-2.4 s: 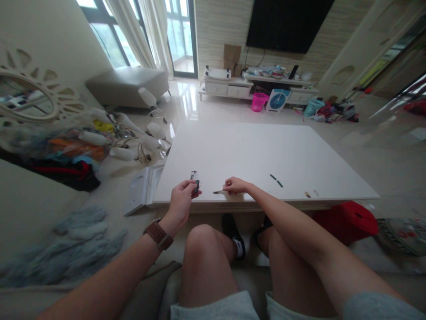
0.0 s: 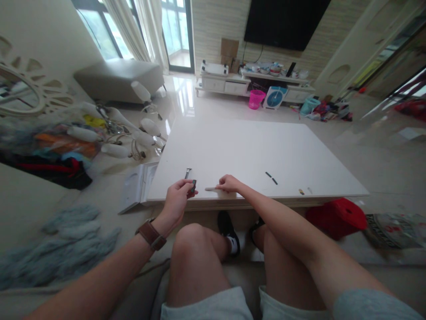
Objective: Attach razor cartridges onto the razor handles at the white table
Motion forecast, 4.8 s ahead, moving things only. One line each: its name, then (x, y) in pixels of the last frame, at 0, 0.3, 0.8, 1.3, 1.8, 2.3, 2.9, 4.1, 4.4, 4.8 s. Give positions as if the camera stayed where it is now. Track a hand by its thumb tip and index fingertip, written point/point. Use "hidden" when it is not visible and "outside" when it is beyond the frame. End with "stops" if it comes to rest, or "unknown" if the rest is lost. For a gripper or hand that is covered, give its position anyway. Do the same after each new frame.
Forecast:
beige toothbrush: (214, 189) (217, 189) (216, 174) (212, 172) (208, 182) (209, 174) (209, 175) (213, 181) (208, 187) (208, 185)
right hand: (214, 190)/(222, 190) (217, 189)/(224, 190) (217, 175)/(221, 180) (212, 175)/(217, 180) (212, 179)/(218, 183) (211, 176)/(217, 180) (212, 177)/(219, 181) (215, 182)/(219, 185) (210, 188)/(214, 191) (210, 188)/(214, 190)

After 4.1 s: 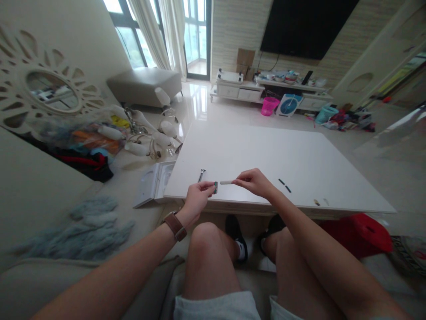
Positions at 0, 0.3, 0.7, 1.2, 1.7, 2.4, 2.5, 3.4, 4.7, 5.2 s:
beige toothbrush: (230, 182) (225, 188) (226, 185) (225, 203) (228, 187) (255, 166) (268, 167) (266, 170) (221, 171) (222, 176)
dark razor cartridge: (215, 188) (215, 185) (215, 186) (213, 186) (218, 184) (254, 171) (268, 171) hidden (284, 187) (284, 187)
left hand: (219, 186)/(218, 185) (218, 186)/(217, 184) (219, 185)/(216, 184) (217, 184)/(214, 183) (221, 191)/(217, 187) (228, 206)/(230, 206) (226, 217)/(228, 219) (221, 227)/(220, 232) (215, 227)/(211, 230) (218, 223)/(210, 228)
right hand: (232, 183)/(235, 187) (227, 189)/(230, 192) (227, 188)/(229, 191) (225, 198)/(231, 200) (218, 193)/(216, 190) (253, 174)/(253, 173) (266, 175)/(266, 174) (268, 175)/(266, 175) (212, 181)/(214, 179) (208, 193)/(209, 191)

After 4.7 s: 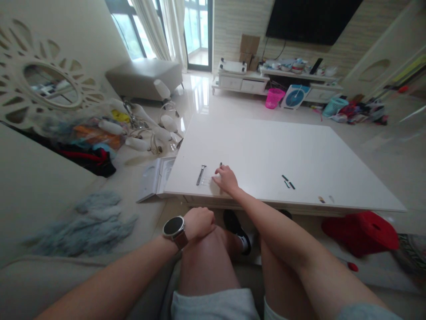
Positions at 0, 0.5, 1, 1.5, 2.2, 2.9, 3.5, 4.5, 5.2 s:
beige toothbrush: (221, 169) (221, 175) (221, 175) (221, 175) (221, 177) (212, 177) stops
dark razor cartridge: (287, 184) (287, 184) (287, 184) (287, 184) (287, 184) (287, 184) (287, 184) (285, 184) (273, 182)
clear plastic cartridge tray: (207, 180) (208, 184) (225, 174) (231, 179) (225, 181) (219, 182) (229, 183) (229, 187) (229, 187)
right hand: (213, 177)/(215, 176) (208, 190)/(210, 187) (224, 176)/(224, 172) (233, 181)/(229, 175) (223, 189)/(218, 180) (217, 187)/(214, 175) (229, 187)/(227, 180) (285, 187)/(287, 186) (274, 183)/(274, 185)

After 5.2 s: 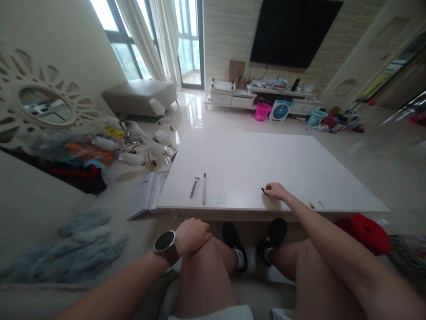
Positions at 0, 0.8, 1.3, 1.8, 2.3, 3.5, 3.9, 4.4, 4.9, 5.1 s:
dark razor cartridge: (264, 190) (262, 190) (261, 191) (261, 192) (256, 189) (221, 193) stops
right hand: (266, 191)/(266, 192) (264, 192)/(264, 192) (264, 193)/(263, 193) (263, 194)/(263, 194) (259, 190)/(258, 190) (224, 193)/(221, 193) (225, 192)/(223, 192) (226, 193)/(222, 194) stops

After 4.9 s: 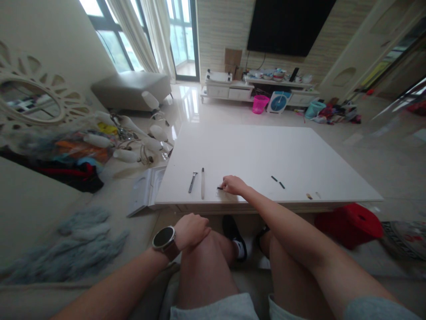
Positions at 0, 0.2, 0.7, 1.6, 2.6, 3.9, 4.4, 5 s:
dark razor cartridge: (274, 179) (274, 179) (274, 179) (274, 179) (266, 178) (249, 182) (249, 182) (235, 185)
right hand: (224, 189)/(221, 189) (224, 190)/(220, 189) (225, 191)/(221, 188) (225, 192)/(224, 188) (266, 181)/(262, 178) (252, 185)/(250, 183) (252, 184)/(250, 183) (237, 185)/(237, 186)

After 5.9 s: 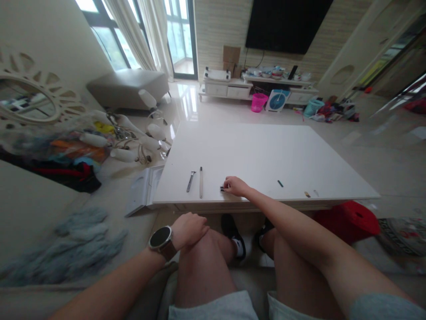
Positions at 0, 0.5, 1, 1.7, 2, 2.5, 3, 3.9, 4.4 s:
dark razor cartridge: (280, 183) (280, 183) (280, 183) (280, 183) (280, 183) hidden hidden (234, 183) (227, 190)
right hand: (225, 190)/(225, 191) (227, 188)/(225, 190) (228, 190)/(224, 190) (226, 194)/(226, 193) (230, 189)/(226, 188) (271, 178)/(271, 176) (278, 183)/(276, 181) (238, 184)/(235, 183) (231, 190)/(229, 190)

